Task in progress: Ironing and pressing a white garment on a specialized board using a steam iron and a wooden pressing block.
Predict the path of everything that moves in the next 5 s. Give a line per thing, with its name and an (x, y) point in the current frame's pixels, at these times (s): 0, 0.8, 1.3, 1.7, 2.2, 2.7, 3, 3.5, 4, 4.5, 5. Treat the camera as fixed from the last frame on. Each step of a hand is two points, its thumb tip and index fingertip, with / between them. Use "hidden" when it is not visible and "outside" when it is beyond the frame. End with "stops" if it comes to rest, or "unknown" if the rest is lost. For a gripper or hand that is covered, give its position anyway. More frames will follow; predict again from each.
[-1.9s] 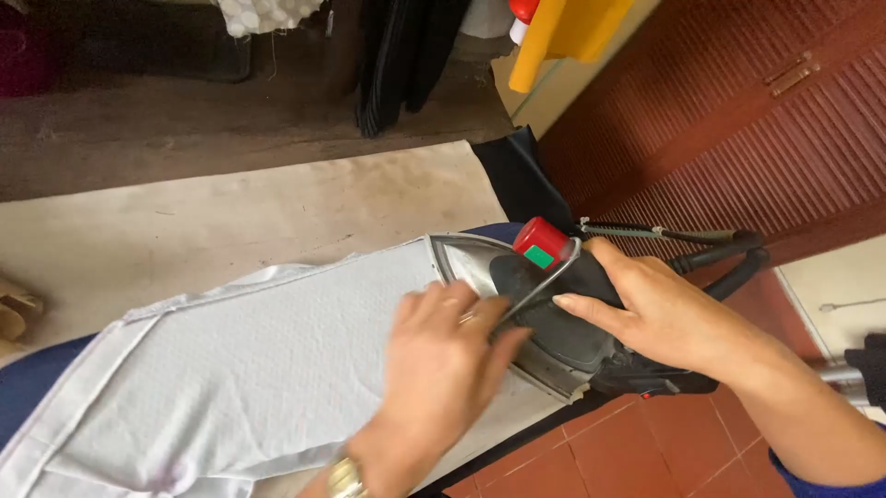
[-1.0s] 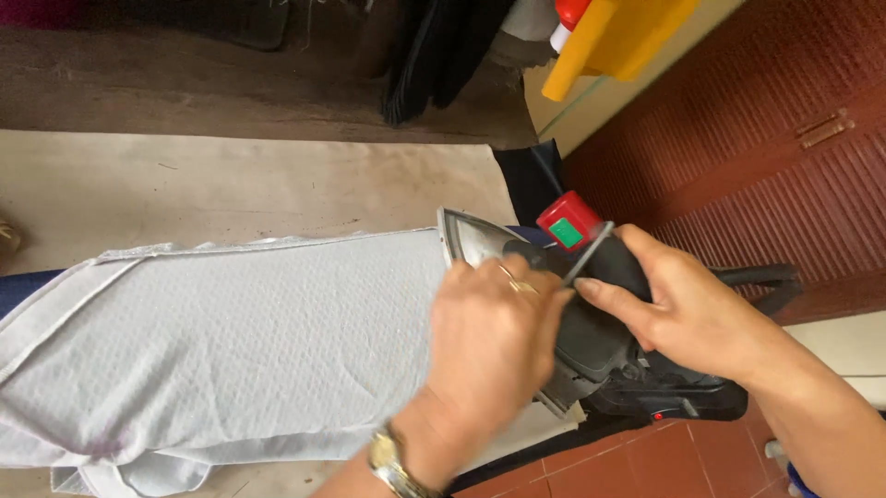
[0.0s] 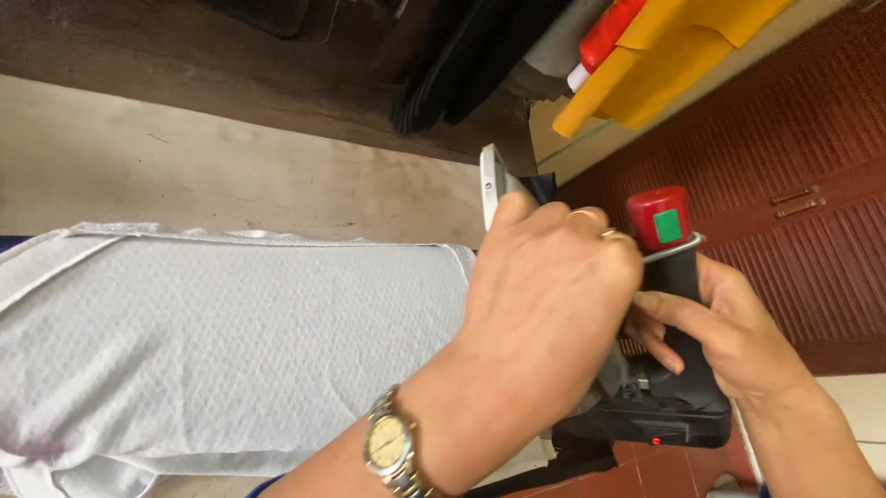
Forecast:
steam iron with red knob: (616, 332) (592, 328) (586, 337) (580, 343) (560, 353) (544, 355) (548, 351) (544, 343) (544, 344) (530, 344) (519, 342)
left hand: (587, 293)/(595, 307) (638, 329)/(627, 345) (628, 344)/(617, 355) (604, 335)/(591, 358) (539, 311)/(522, 331) (520, 312)/(500, 320) (554, 318)/(537, 329) (542, 310)/(521, 328) (525, 328)/(536, 329) (498, 343)/(508, 369) (367, 454)/(405, 414)
right hand: (634, 295)/(658, 321) (628, 292)/(663, 321) (616, 300)/(673, 342) (603, 301)/(644, 357) (553, 316)/(547, 288) (568, 346)/(558, 245) (569, 342)/(554, 261) (557, 336)/(579, 285) (570, 339)/(595, 300) (551, 349)/(559, 268) (542, 321)/(567, 316)

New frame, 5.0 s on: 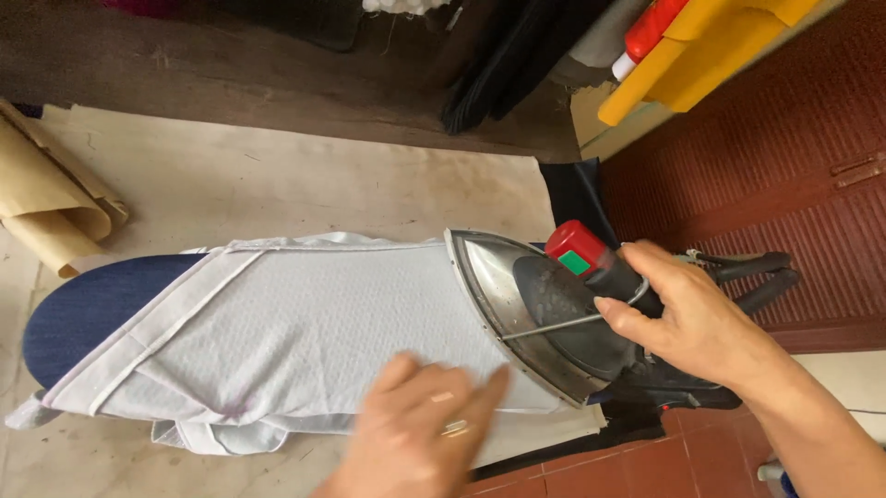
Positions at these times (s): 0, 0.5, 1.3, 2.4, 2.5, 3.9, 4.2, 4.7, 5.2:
steam iron with red knob: (581, 318) (583, 317) (584, 322) (603, 311) (605, 309) (601, 315) (607, 319) (617, 331) (621, 339)
left hand: (483, 400)/(507, 372) (246, 442)/(255, 412) (487, 303)/(517, 261) (390, 461)/(391, 464) (398, 458)/(394, 459) (614, 355)/(598, 296) (613, 345)/(592, 295) (618, 314)/(608, 326) (618, 319)/(607, 332)
right hand: (602, 300)/(623, 295) (601, 304)/(595, 300) (600, 306)/(610, 299) (627, 295)/(628, 284) (626, 294)/(625, 283) (607, 313)/(589, 255) (610, 309)/(591, 241) (615, 316)/(608, 295) (621, 321)/(600, 300)

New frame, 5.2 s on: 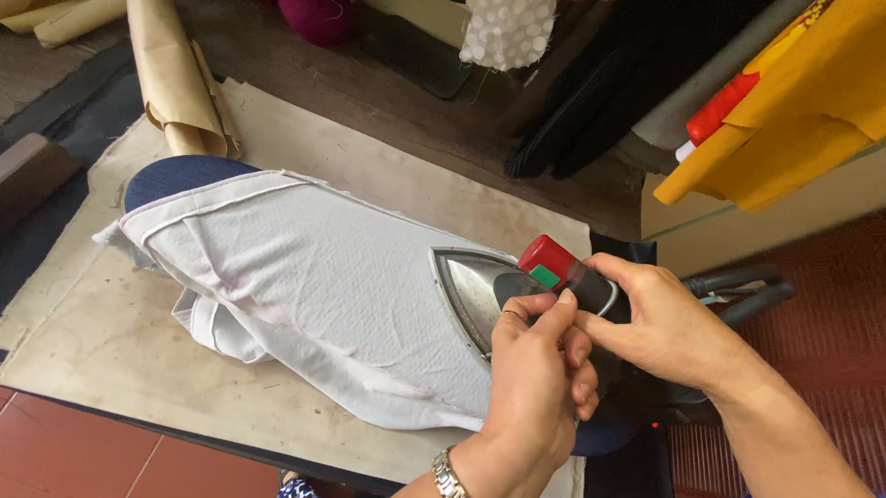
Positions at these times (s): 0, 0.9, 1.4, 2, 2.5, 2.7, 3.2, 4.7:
steam iron with red knob: (574, 335) (574, 334) (578, 338) (556, 325) (532, 311) (527, 309) (522, 309) (569, 301)
left hand: (565, 296)/(555, 312) (557, 308)/(551, 314) (571, 301)/(563, 312) (399, 368)/(425, 363) (202, 376)/(222, 372) (159, 323)/(168, 317) (173, 212)/(143, 186) (161, 187)/(169, 183)
right hand: (575, 310)/(565, 292) (576, 313)/(576, 289) (578, 311)/(574, 302) (543, 295)/(567, 296) (528, 272)/(560, 296) (522, 269)/(560, 302) (522, 271)/(552, 300) (553, 271)/(591, 302)

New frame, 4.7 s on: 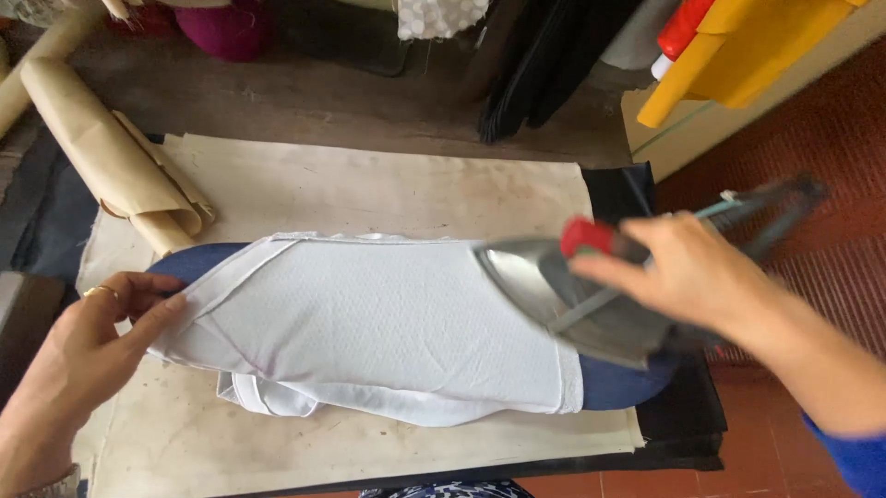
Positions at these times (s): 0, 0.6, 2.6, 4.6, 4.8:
steam iron with red knob: (602, 290) (587, 330) (602, 349) (480, 183) (482, 179)
left hand: (177, 303)/(180, 293) (163, 304)/(165, 281) (36, 385)/(26, 378) (40, 391)/(15, 390) (39, 371)/outside
right hand: (580, 268)/(623, 284) (581, 316)/(626, 300) (606, 347)/(641, 306) (465, 173)/(476, 141) (499, 162)/(508, 123)

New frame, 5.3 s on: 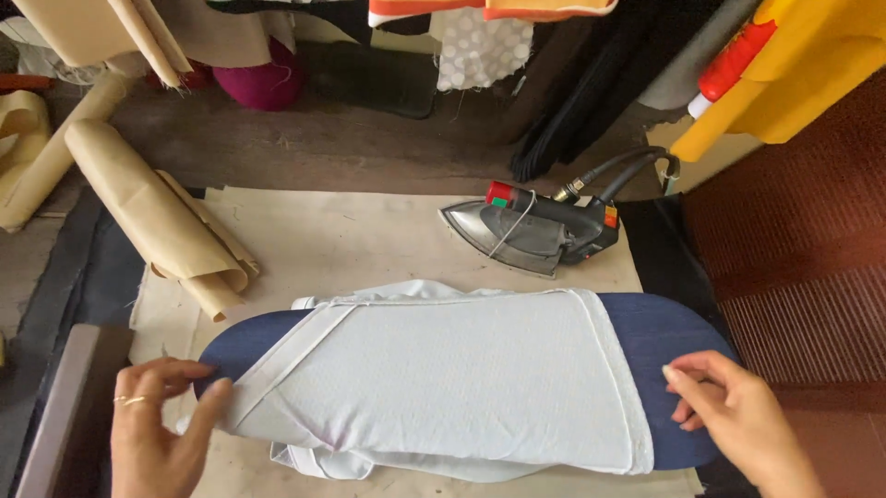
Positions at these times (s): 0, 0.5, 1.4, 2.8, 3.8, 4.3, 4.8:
white garment: (436, 380) (437, 379) (431, 388) (411, 370) (455, 393) (450, 392) (456, 401)
left hand: (223, 389)/(206, 374) (266, 392)/(249, 397) (245, 353)/(256, 358) (206, 374)/(191, 380) (227, 363)/(221, 364) (350, 419)/(338, 339) (222, 380)/(201, 363)
right hand: (671, 374)/(667, 375) (621, 355)/(627, 357) (650, 327)/(653, 331) (615, 439)/(610, 429) (646, 323)/(640, 320) (640, 301)/(633, 298) (565, 305)/(559, 298)

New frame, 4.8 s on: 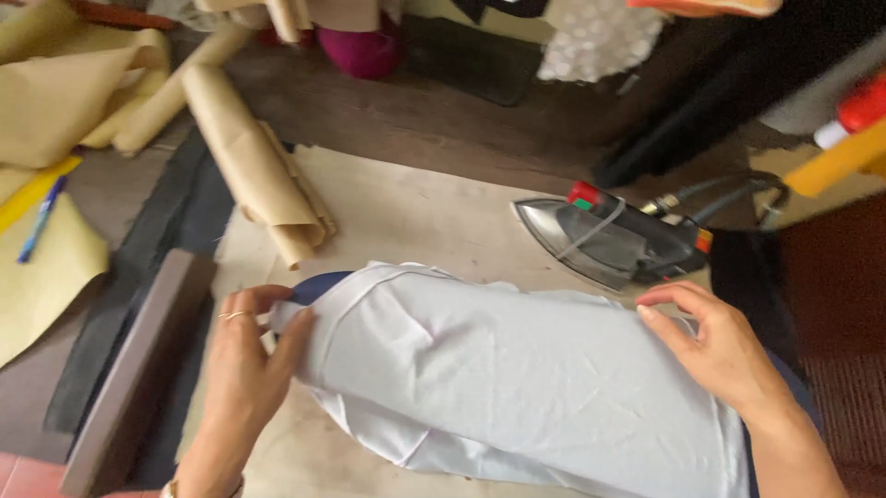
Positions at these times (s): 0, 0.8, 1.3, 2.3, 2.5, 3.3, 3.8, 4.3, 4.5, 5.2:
steam iron with red knob: (612, 239) (612, 239) (612, 239) (612, 239) (612, 239) (641, 192) (457, 230) (332, 259) (355, 272) (297, 231)
white garment: (512, 387) (457, 348) (438, 354) (459, 347) (459, 347) (459, 347) (459, 347) (465, 369) (471, 376) (474, 361)
left hand: (307, 317)/(290, 298) (265, 333)/(255, 337) (252, 324)/(254, 328) (483, 391)/(507, 370) (491, 397)/(511, 376) (522, 442)/(523, 400) (258, 360)/(239, 326) (280, 349)/(286, 354) (276, 353)/(283, 359) (275, 361)/(287, 367)
right hand: (646, 316)/(639, 307) (355, 248)/(351, 251) (332, 264)/(331, 270) (685, 215)/(673, 203) (657, 207)/(647, 196) (619, 155)/(626, 164) (421, 159)/(476, 187) (260, 223)/(334, 229) (279, 245)/(360, 242) (230, 192)/(311, 197)

